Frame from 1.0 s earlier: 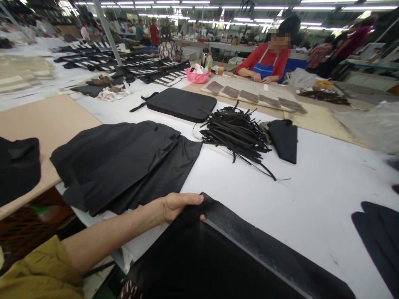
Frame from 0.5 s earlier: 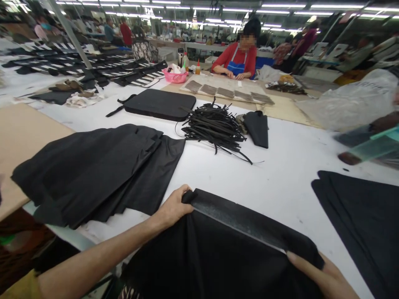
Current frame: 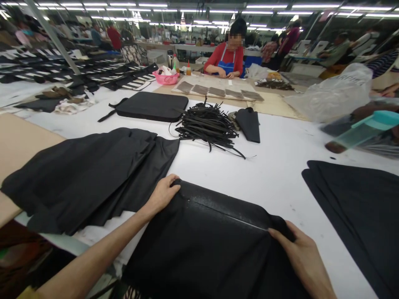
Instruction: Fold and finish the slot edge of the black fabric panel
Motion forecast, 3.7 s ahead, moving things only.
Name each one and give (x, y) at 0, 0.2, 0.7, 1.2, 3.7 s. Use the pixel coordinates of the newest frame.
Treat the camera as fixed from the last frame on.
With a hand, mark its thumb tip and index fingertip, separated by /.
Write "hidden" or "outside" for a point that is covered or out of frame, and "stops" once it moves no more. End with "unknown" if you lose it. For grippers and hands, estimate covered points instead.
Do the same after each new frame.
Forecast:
black fabric panel with slot: (209, 249) (214, 247) (223, 250) (224, 251) (213, 217)
left hand: (179, 186)/(182, 180) (175, 189)/(184, 183) (168, 210)/(186, 202) (165, 209)/(183, 202) (232, 221)/(227, 210)
right hand: (272, 226)/(274, 222) (271, 226)/(273, 222) (279, 230)/(277, 227) (280, 236)/(281, 227) (269, 221)/(269, 228)

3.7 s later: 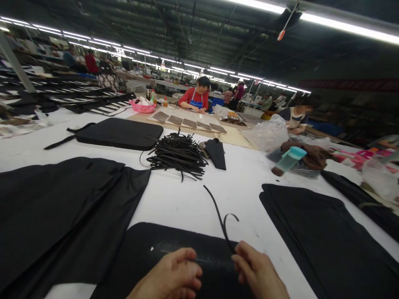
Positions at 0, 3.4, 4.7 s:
thin black fabric strip: (226, 233) (188, 277) (195, 263)
left hand: (199, 266)/(197, 251) (147, 263)/(135, 274) (148, 253)/(144, 262)
right hand: (236, 255)/(238, 264) (248, 281)/(249, 293) (242, 276)/(248, 292)

